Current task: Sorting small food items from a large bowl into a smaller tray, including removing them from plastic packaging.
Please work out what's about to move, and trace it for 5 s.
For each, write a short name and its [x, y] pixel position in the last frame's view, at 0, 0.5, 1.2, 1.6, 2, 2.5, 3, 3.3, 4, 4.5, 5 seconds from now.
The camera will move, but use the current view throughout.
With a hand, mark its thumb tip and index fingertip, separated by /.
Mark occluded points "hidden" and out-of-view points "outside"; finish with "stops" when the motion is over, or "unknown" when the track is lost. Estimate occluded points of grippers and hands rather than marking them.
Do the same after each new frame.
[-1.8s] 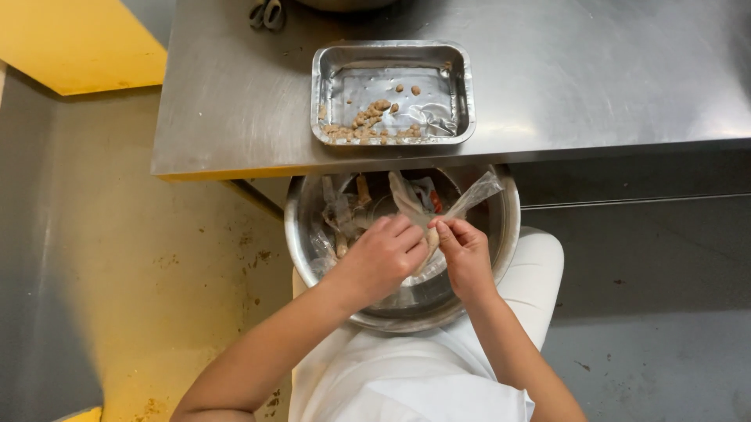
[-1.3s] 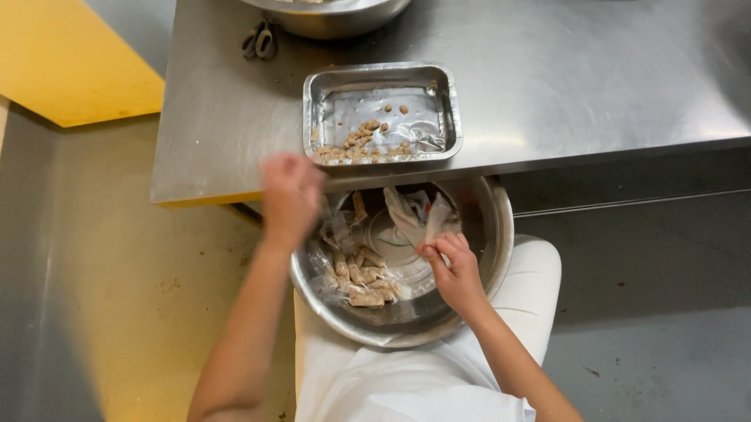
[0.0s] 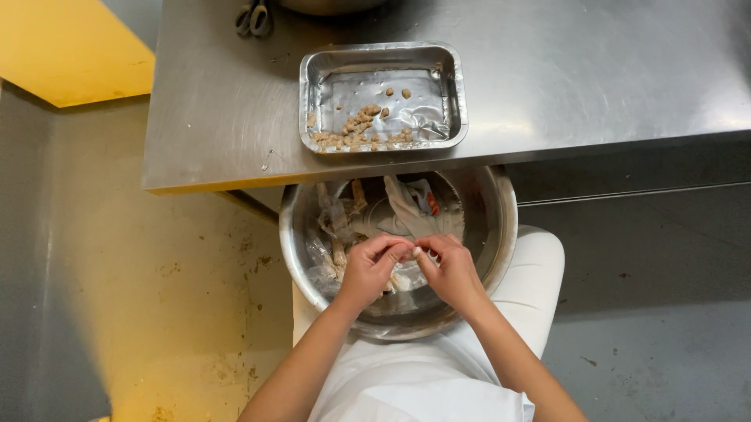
white cloth with red and blue print: [420, 210] [420, 210] [420, 210] [432, 225] [459, 242] [412, 249] stops
brown food roll in clear plastic: [413, 253] [413, 262] [436, 273] [457, 268] [443, 278] hidden hidden hidden hidden hidden hidden
brown food roll in clear plastic: [358, 195] [358, 195] [358, 195] [358, 195] [358, 195] [358, 195] [377, 201] [387, 251] [384, 265] [409, 269] [406, 250]
left hand: [408, 244]/[413, 243] [412, 263]/[411, 262] [434, 253]/[434, 250] [429, 231]/[431, 225] [435, 222]/[439, 236] [398, 258]/[406, 247] [379, 274]/[384, 265] [375, 226]/[381, 222] [349, 216]/[358, 228] [265, 182]/[272, 165] [405, 234]/[407, 236]
right hand: [415, 257]/[412, 249] [416, 260]/[414, 250] [436, 251]/[427, 252] [459, 242]/[451, 243] [441, 263]/[433, 263] [451, 200]/[442, 188] [383, 216]/[385, 209] [382, 236]/[381, 237] [395, 261]/[386, 274] [406, 269]/[400, 273] [422, 226]/[419, 225]

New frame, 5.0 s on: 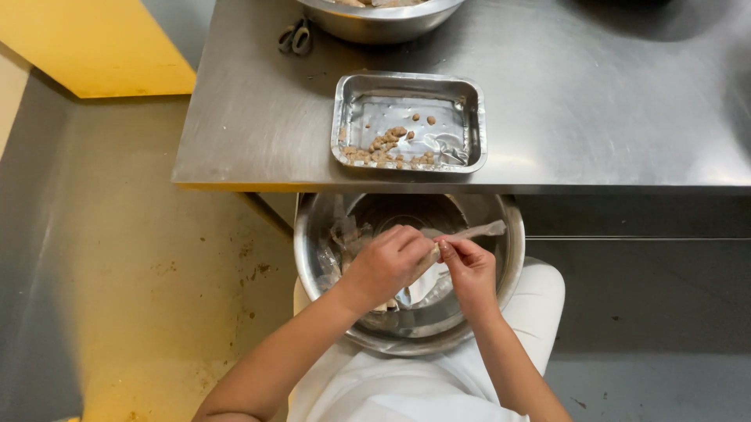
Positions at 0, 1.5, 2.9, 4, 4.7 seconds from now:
brown food roll in clear plastic: [425, 261] [422, 264] [424, 251] [432, 270] [447, 284]
left hand: [426, 246]/[429, 248] [422, 252]/[418, 257] [405, 244]/[408, 250] [428, 270]/[427, 272] [445, 282]/[445, 283]
right hand: [439, 242]/[435, 241] [438, 255]/[433, 254] [428, 255]/[428, 256] [434, 270]/[428, 268] [444, 286]/[439, 282]

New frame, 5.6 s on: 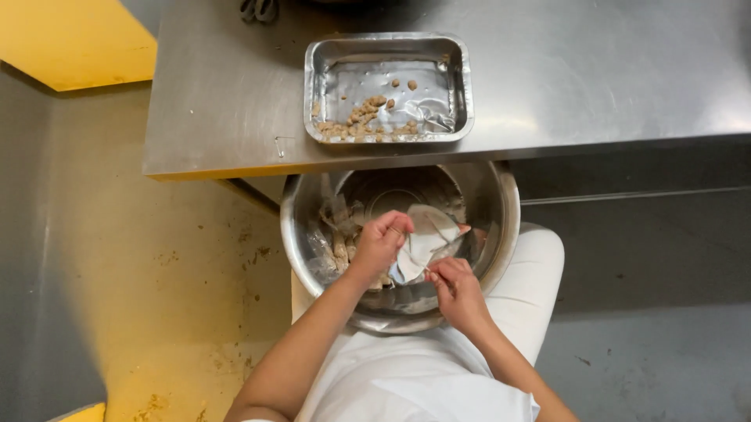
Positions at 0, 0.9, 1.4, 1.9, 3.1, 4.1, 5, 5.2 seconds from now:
brown food roll in clear plastic: hidden [370, 235] [386, 278] [398, 256] [414, 256] [414, 251] [414, 247] [415, 257]
left hand: [405, 218]/[414, 230] [367, 245]/[366, 250] [355, 194]/[368, 215] [335, 182]/[339, 194] [404, 235]/[421, 235] [404, 249]/[410, 246] [407, 243]/[409, 244] [410, 253]/[409, 251]
right hand: [430, 274]/[425, 281] [369, 240]/[378, 231] [388, 245]/[384, 256] [401, 253]/[392, 265] [429, 227]/[423, 225] [426, 236]/[423, 237] [416, 247]/[416, 244] [421, 251]/[426, 242]

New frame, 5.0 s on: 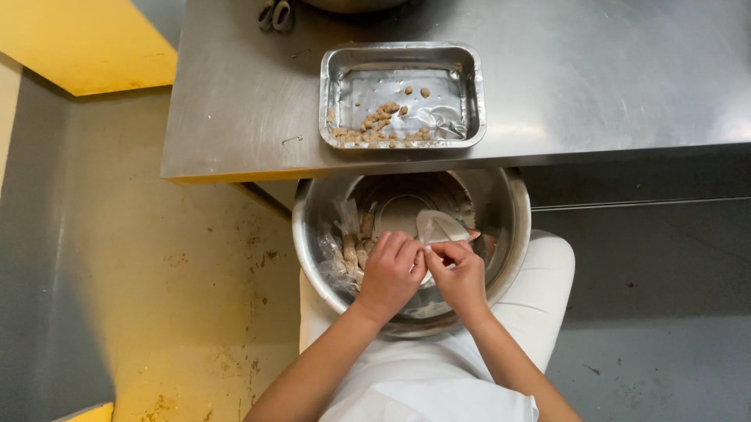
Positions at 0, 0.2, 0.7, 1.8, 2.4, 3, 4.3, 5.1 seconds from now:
white cloth with red and blue print: [442, 230] [442, 230] [442, 230] [442, 230] [442, 230] [458, 236] [443, 225] [443, 225]
brown food roll in clear plastic: [424, 253] [425, 263] [436, 272] [399, 268] [438, 281] [458, 268] hidden hidden
brown food roll in clear plastic: hidden hidden hidden hidden hidden hidden [383, 256] [411, 259]
left hand: [418, 249]/[420, 250] [420, 260]/[419, 258] [432, 268]/[432, 264] [393, 273]/[393, 269] [425, 240]/[421, 247] [450, 238]/[449, 239] [375, 228]/[378, 229] [414, 238]/[416, 263]
right hand: [426, 253]/[426, 250] [431, 258]/[436, 248] [441, 271]/[440, 264] [409, 271]/[408, 266] [439, 258]/[428, 260] [452, 258]/[448, 262] [387, 273]/[391, 260] [411, 268]/[399, 273]

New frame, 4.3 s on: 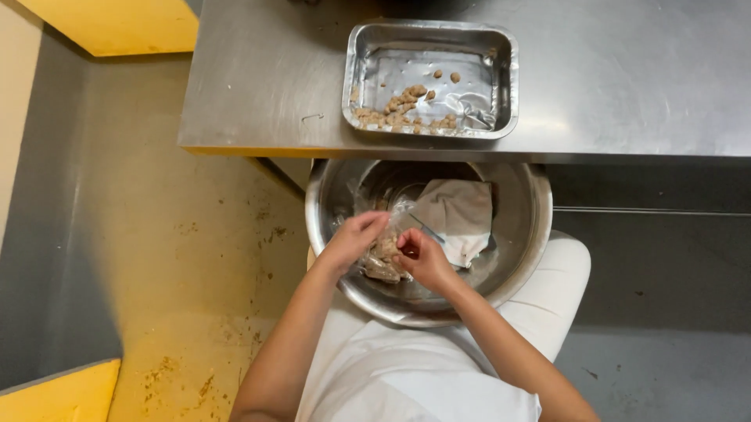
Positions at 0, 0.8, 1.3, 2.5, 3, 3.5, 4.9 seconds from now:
brown food roll in clear plastic: [393, 243] [424, 248] [427, 260] [436, 234] [434, 241] [433, 250] [470, 267]
left hand: [388, 213]/[390, 215] [431, 227]/[430, 252] [323, 153]/[308, 120] [343, 133]/[354, 137] [448, 236]/[452, 231] [436, 228]/[442, 236] [460, 235]/[464, 229]
right hand: [395, 260]/[400, 247] [422, 257]/[410, 261] [433, 264]/[425, 272] [457, 223]/[451, 220] [427, 245]/[432, 251] [443, 239]/[446, 233] [470, 240]/[458, 239]

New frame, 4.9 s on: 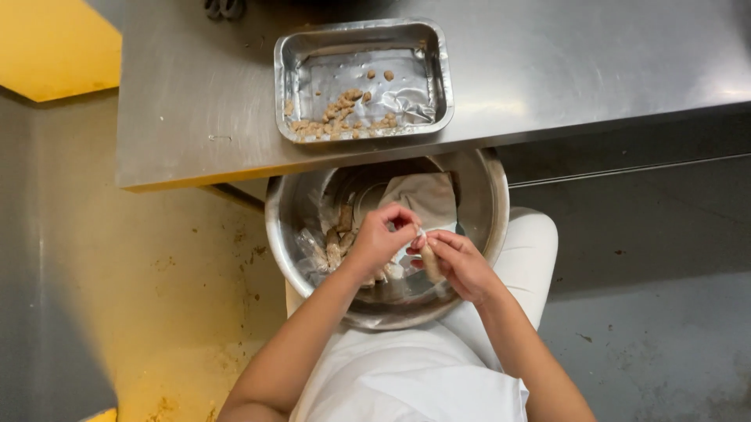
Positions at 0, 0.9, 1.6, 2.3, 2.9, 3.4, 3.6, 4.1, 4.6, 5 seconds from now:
white cloth with red and blue print: [422, 204] [422, 223] [349, 256] stops
brown food roll in clear plastic: [431, 264] [449, 246] hidden hidden hidden hidden hidden hidden hidden hidden
brown food roll in clear plastic: hidden hidden [354, 226] [372, 241] [388, 258] [393, 243] [397, 240] [401, 238] [404, 227] [392, 243]
left hand: [417, 233]/[420, 226] [417, 215]/[409, 217] [341, 239]/[341, 231] [363, 192]/[380, 212] [238, 151]/[243, 152] [299, 168]/[294, 162] [296, 168]/[296, 169] [401, 233]/[406, 237] [247, 136]/[247, 132] [390, 235]/[398, 235]
right hand: [426, 237]/[415, 238] [447, 236]/[439, 236] [361, 233]/[364, 225] [378, 233]/[365, 237] [393, 261]/[386, 275] [409, 234]/[399, 234] [417, 217]/[411, 213] [407, 213]/[405, 213] [411, 229]/[407, 226] [395, 241]/[398, 246]

